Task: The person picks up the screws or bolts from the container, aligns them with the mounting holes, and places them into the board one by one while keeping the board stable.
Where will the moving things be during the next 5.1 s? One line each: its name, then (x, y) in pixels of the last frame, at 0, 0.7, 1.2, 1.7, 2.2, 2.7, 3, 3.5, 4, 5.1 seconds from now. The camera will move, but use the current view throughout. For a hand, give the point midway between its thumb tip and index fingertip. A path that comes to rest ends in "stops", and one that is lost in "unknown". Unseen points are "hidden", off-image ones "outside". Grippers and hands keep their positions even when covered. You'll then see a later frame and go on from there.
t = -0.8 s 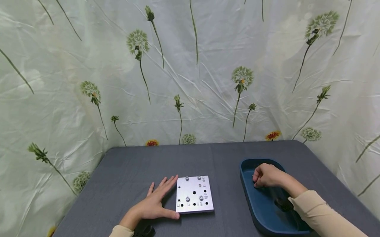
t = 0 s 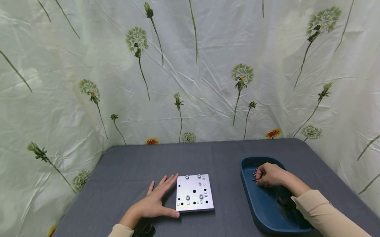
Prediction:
small silver screw: (256, 180) (255, 181) (255, 181) (255, 180) (254, 174) (250, 170) (247, 169) (234, 166) (216, 168) (186, 181)
right hand: (257, 183) (257, 182) (258, 183) (257, 180) (256, 175) (253, 170) (248, 169) (233, 167) (215, 168) (186, 180)

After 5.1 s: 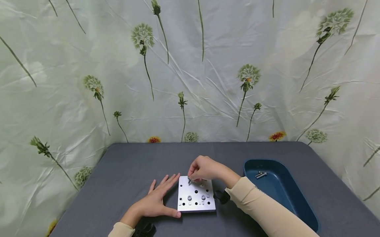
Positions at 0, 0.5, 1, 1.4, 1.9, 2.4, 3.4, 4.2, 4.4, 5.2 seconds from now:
small silver screw: (189, 181) (182, 183) stops
right hand: (188, 180) (180, 183) (178, 184) (177, 184) (183, 181) (209, 173) (256, 172) (259, 174) (259, 176) (261, 177)

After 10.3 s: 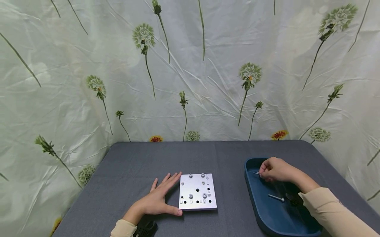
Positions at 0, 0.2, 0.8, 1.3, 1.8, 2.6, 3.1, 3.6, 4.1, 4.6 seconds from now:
thin silver screw: (257, 173) (258, 174) (255, 168) (249, 165) (241, 165) (228, 172) (216, 181) (210, 187) stops
right hand: (262, 177) (261, 175) (257, 168) (252, 164) (243, 165) (228, 170) (215, 179) (207, 183) stops

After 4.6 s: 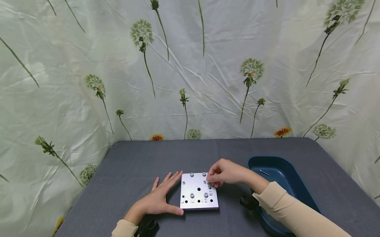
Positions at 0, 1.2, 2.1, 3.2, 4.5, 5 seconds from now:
right hand: (206, 183) (226, 173) (255, 169) (263, 179) (265, 180) (266, 180)

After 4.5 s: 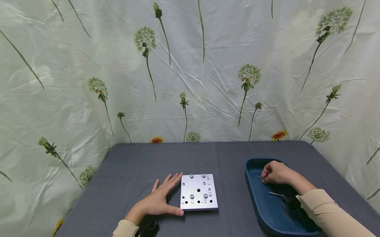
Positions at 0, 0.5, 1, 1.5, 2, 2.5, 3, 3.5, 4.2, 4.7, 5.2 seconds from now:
thin silver screw: (260, 177) (260, 178) (261, 175) (254, 167) (250, 166) (245, 163) (233, 170) (226, 177) (214, 192) (211, 197) (210, 198)
right hand: (263, 181) (264, 181) (265, 178) (256, 167) (252, 166) (245, 163) (233, 169) (226, 176) (212, 191) (208, 195) (206, 196)

